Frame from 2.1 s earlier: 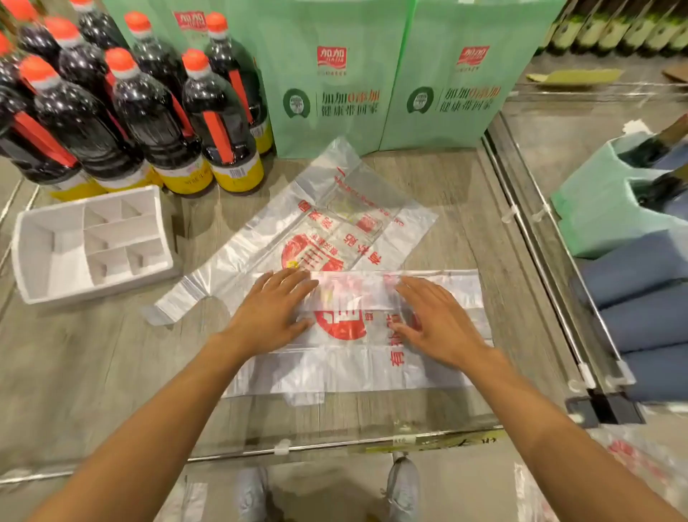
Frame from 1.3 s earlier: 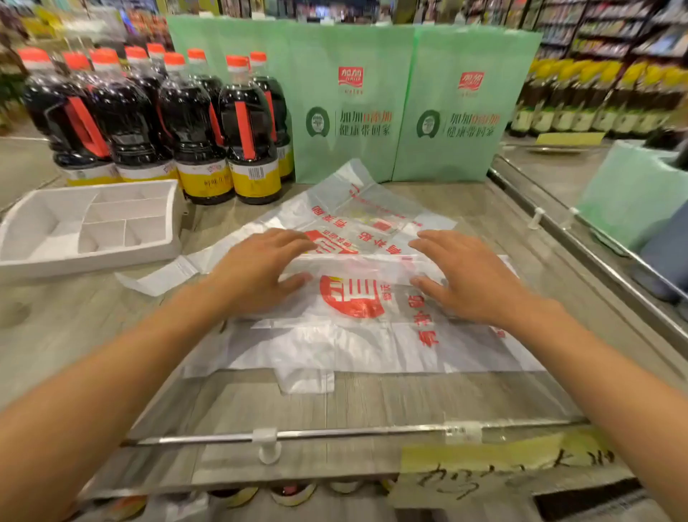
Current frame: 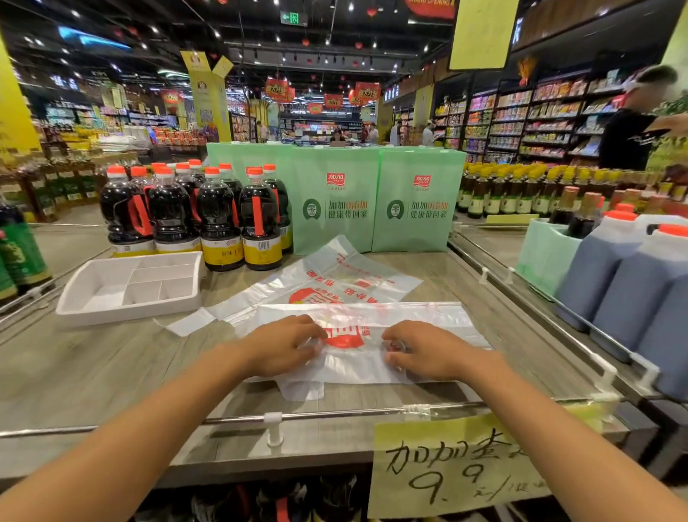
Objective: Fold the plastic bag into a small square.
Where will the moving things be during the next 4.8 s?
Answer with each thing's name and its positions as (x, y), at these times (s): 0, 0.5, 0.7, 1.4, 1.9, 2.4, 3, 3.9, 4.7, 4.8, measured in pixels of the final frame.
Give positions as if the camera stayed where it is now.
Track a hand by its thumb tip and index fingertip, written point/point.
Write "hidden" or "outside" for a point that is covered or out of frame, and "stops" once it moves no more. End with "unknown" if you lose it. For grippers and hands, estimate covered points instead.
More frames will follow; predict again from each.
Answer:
translucent plastic bag with red print: (357, 340) (352, 329) (353, 322) (355, 327) (351, 326) (353, 323) (331, 319) (345, 337) (340, 326) (341, 325)
translucent plastic bag with red print: (328, 282) (328, 282) (328, 282) (328, 282) (328, 282) (328, 282) (328, 282) (336, 274) (353, 276) (355, 281)
left hand: (319, 348)/(330, 336) (337, 329)/(340, 302) (343, 311)/(343, 285) (309, 305)/(306, 286) (290, 298)/(286, 277) (332, 328)/(329, 301) (301, 337)/(299, 309) (313, 349)/(320, 316) (320, 337)/(320, 310) (325, 351)/(332, 319)
right hand: (385, 355)/(383, 337) (363, 339)/(361, 310) (360, 320)/(360, 290) (390, 310)/(394, 290) (391, 301)/(399, 279) (372, 336)/(378, 303) (359, 326)/(362, 294) (378, 314)/(389, 293) (372, 353)/(371, 317) (374, 360)/(370, 319)

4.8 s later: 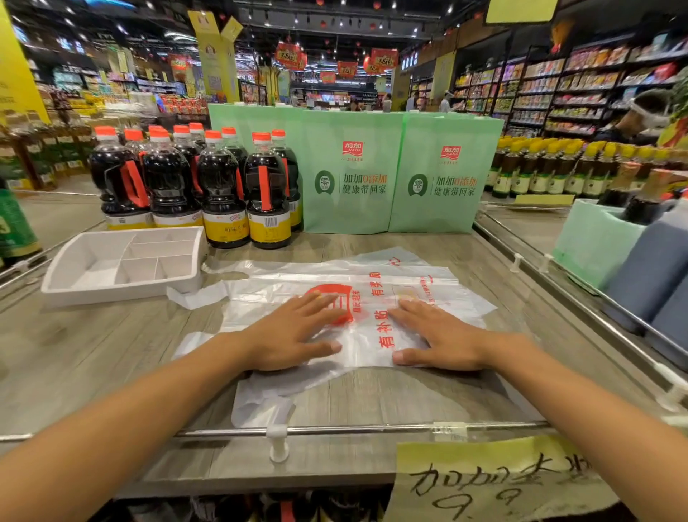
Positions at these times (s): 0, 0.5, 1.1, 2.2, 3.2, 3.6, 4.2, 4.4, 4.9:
translucent plastic bag with red print: (357, 316) (357, 311) (353, 308) (356, 315) (379, 320) (378, 320) (380, 316) (385, 323) (382, 325)
left hand: (339, 347)/(347, 308) (344, 357)/(352, 316) (280, 358)/(299, 337) (218, 312)/(224, 307) (349, 341)/(352, 313) (332, 347)/(338, 313) (318, 332)/(323, 324) (309, 319)/(320, 313) (305, 311)/(315, 294)
right hand: (395, 358)/(389, 309) (401, 361)/(383, 335) (460, 343)/(437, 337) (473, 333)/(473, 312) (419, 348)/(419, 316) (441, 354)/(439, 319) (466, 333)/(451, 329) (475, 327)/(467, 327) (473, 335)/(467, 315)

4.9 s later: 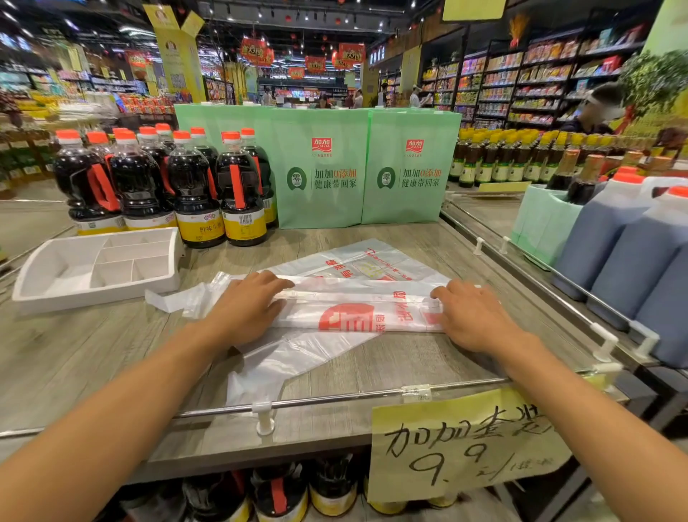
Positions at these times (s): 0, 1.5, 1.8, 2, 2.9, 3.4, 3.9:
translucent plastic bag with red print: (357, 310) (371, 305) (372, 304) (371, 303) (376, 307) (373, 309) (361, 308)
left hand: (283, 301)/(292, 285) (331, 327)/(334, 291) (344, 326)/(350, 299) (342, 324)/(349, 298) (320, 300)/(328, 281) (332, 308)/(338, 288) (293, 307)/(294, 285)
right hand: (439, 312)/(434, 295) (440, 326)/(437, 301) (429, 333)/(428, 300) (436, 327)/(429, 299) (463, 313)/(457, 295) (431, 316)/(424, 294) (445, 319)/(443, 297)

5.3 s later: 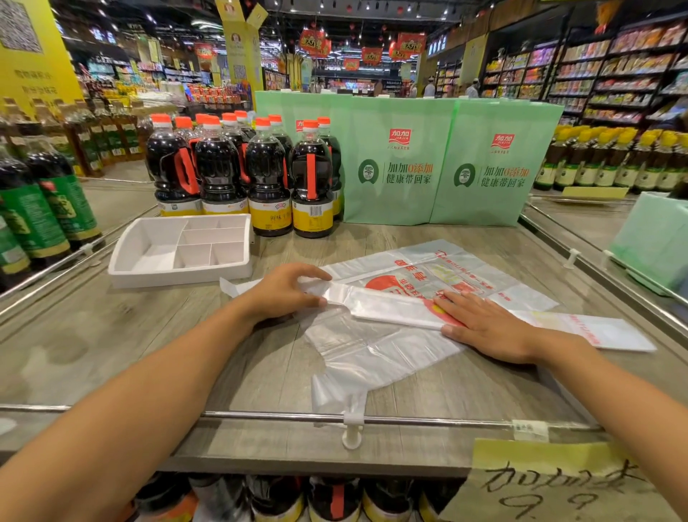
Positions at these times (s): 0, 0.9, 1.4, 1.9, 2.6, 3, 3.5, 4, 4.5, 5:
translucent plastic bag with red print: (441, 315) (450, 315) (460, 316) (460, 317) (451, 316) (463, 315) (456, 307) (444, 240) (390, 278) (387, 301)
left hand: (326, 298)/(330, 278) (311, 285)/(308, 283) (377, 265)/(373, 264) (390, 305)/(398, 305) (384, 315)/(401, 297) (385, 316)/(402, 292) (357, 304)/(391, 293) (377, 249)/(396, 243) (386, 344)/(407, 332) (378, 362)/(406, 351)
right hand: (441, 326)/(432, 298) (453, 320)/(444, 293) (452, 321)/(446, 294) (451, 320)/(446, 294) (451, 322)/(445, 295) (511, 341)/(498, 301) (534, 330)/(504, 305) (515, 230)/(502, 220) (406, 248)/(387, 228) (387, 272)/(376, 256)

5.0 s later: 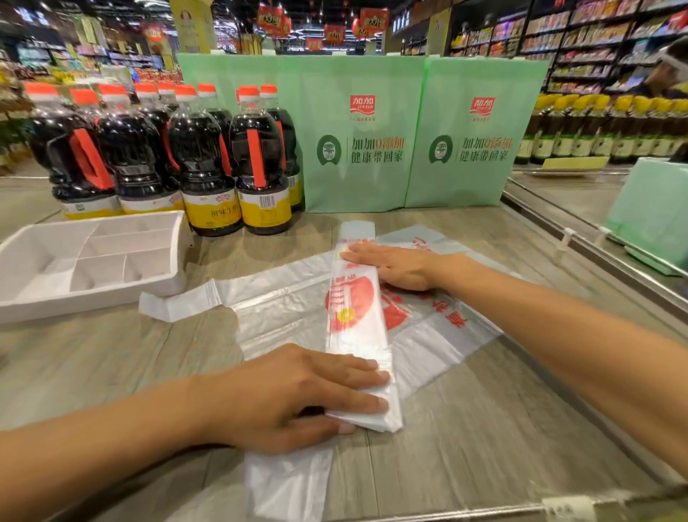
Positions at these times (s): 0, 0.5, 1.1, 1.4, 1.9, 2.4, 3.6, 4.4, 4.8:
translucent plastic bag with red print: (357, 312) (359, 314) (362, 316) (364, 316) (364, 312) (363, 311) (359, 301) stops
left hand: (347, 406)/(384, 386) (340, 406)/(381, 370) (341, 416)/(367, 356) (342, 421)/(365, 356) (334, 390)/(347, 357) (348, 367)/(332, 387) (355, 356)/(357, 307) (357, 374)/(350, 320) (350, 335)/(352, 329)
right hand: (357, 273)/(343, 253) (360, 253)/(355, 245) (405, 436)/(378, 351) (401, 433)/(380, 353) (401, 437)/(384, 353) (402, 399)/(389, 366) (392, 342)/(377, 313) (399, 372)/(387, 317) (399, 350)/(385, 323)

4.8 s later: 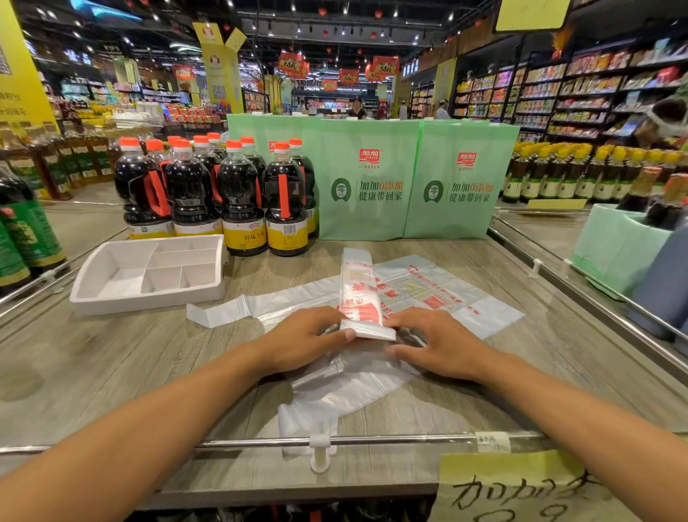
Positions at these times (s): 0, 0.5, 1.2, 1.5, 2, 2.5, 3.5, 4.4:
translucent plastic bag with red print: (361, 301) (365, 309) (360, 311) (359, 311) (357, 312) (356, 313) (358, 316) (368, 321)
left hand: (353, 329)/(355, 327) (343, 331)/(349, 295) (349, 336)/(349, 302) (345, 338)/(348, 310) (348, 342)/(347, 312) (347, 347)/(345, 313) (348, 351)/(352, 319) (352, 337)/(359, 299)
right hand: (389, 343)/(380, 324) (394, 326)/(385, 298) (379, 340)/(380, 300) (379, 343)/(378, 304) (376, 346)/(367, 310) (380, 348)/(369, 317) (382, 358)/(375, 323) (388, 324)/(383, 302)

